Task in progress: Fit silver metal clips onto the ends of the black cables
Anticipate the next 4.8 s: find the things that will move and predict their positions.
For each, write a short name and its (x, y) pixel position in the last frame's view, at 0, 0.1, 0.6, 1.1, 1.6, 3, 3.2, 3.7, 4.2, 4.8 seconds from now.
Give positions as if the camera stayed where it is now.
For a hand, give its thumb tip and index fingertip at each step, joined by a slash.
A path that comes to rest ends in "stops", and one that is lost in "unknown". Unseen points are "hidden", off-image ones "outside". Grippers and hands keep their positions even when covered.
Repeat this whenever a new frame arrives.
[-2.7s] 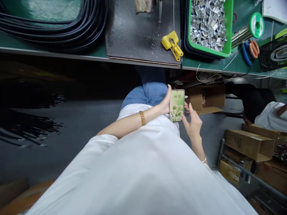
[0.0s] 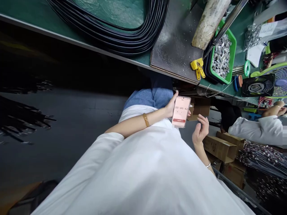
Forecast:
smartphone: (181, 111) (181, 112) (180, 112) (182, 110) (188, 111) (191, 113) stops
left hand: (177, 92)/(191, 107) (177, 91)/(190, 107) (175, 91)/(190, 106) (178, 90)/(192, 105) (189, 93)/(198, 109) (193, 95)/(201, 110) (192, 95)/(201, 108) (194, 98)/(201, 112) (192, 95)/(201, 109) (192, 94)/(200, 109)
right hand: (199, 125)/(197, 119) (198, 124)/(196, 119) (194, 125)/(192, 120) (197, 122)/(194, 117) (208, 119)/(203, 114) (203, 122)/(201, 114) (202, 121)/(200, 113) (205, 120)/(202, 111) stops

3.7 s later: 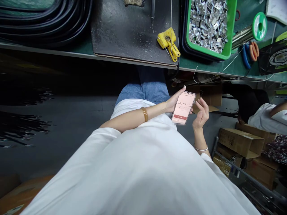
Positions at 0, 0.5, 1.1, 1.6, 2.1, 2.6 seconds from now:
left hand: (185, 87)/(195, 102) (181, 83)/(195, 99) (181, 82)/(194, 99) (185, 84)/(195, 101) (181, 80)/(197, 99) (188, 87)/(197, 100)
right hand: (201, 112)/(197, 102) (201, 111)/(196, 101) (201, 111)/(196, 101) (212, 101)/(205, 96) (210, 99)/(204, 96) (208, 99)/(202, 97)

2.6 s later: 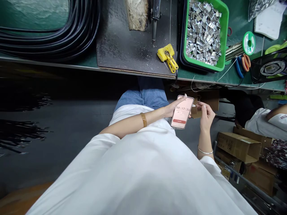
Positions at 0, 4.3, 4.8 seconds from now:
left hand: (186, 94)/(194, 107) (146, 102)/(147, 100) (144, 103)/(145, 100)

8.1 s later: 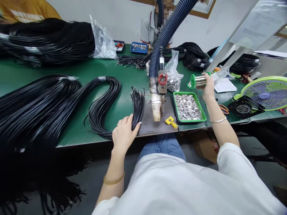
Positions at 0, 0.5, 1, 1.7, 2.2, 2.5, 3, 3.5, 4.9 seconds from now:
green solder wire spool: (199, 81) (185, 83) (170, 85) stops
bundle of black cables: (103, 131) (103, 131) (103, 131) (103, 131) (103, 131) (103, 131) (103, 131) (105, 130) (107, 117)
left hand: (140, 123)/(133, 115) (139, 123)/(133, 115) (139, 123)/(133, 115) (186, 150)/(183, 155) (185, 154)/(182, 160) (181, 149)/(178, 159) (162, 141)/(162, 145) (140, 122)/(133, 118) (131, 114)/(124, 111)

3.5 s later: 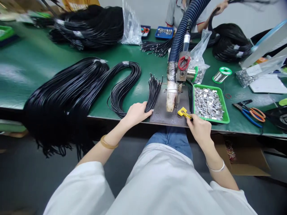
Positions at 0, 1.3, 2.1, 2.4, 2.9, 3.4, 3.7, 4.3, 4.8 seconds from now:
bundle of black cables: (122, 112) (127, 101) (131, 120) stops
single black cable: hidden hidden (151, 101) (136, 92) (148, 136) (148, 134) (149, 133) (136, 134) (147, 134)
silver metal clip: hidden hidden hidden (211, 109) (181, 124) (177, 124) (178, 123) (170, 120) (175, 124)
left hand: (152, 110)/(147, 105) (146, 101)/(140, 97) (152, 104)/(153, 102) (141, 97)/(140, 99) (175, 123)/(172, 125) (177, 123)/(172, 124) (176, 124)/(175, 128) (156, 118)/(157, 116) (175, 126)/(174, 127)
right hand: (187, 118)/(190, 117) (214, 118)/(214, 117) (207, 115)/(211, 115) (212, 110)/(213, 111) (182, 127)/(180, 125) (180, 129)/(177, 126) (184, 122)/(183, 124) (169, 127)/(169, 123) (178, 126)/(176, 124)

